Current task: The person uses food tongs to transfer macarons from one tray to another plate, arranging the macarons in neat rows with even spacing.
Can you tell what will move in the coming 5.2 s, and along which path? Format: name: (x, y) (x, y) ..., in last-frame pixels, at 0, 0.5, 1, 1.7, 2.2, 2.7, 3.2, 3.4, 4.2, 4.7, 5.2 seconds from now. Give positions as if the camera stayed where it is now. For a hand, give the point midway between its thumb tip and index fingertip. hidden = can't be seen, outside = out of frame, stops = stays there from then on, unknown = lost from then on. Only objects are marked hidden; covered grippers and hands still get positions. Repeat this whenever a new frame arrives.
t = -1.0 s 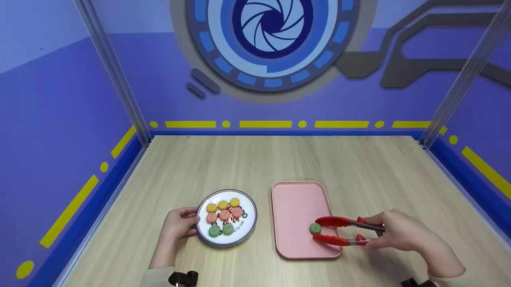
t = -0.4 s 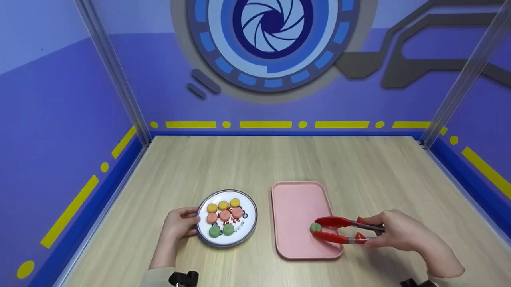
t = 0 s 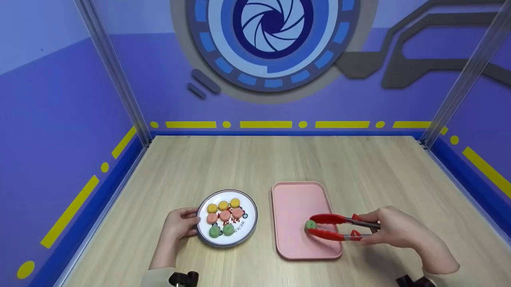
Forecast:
red food tongs: (348, 227) (329, 222) (308, 217) (276, 218) (274, 217) (273, 216) (281, 214) (291, 209) (347, 200) (380, 208) (382, 216)
green macaron: (311, 225) (292, 221) (272, 219) (245, 223) (244, 225) stops
right hand: (357, 235) (339, 228) (319, 221) (287, 220) (286, 221) (285, 219) (293, 219) (303, 215) (354, 208) (382, 216) (386, 228)

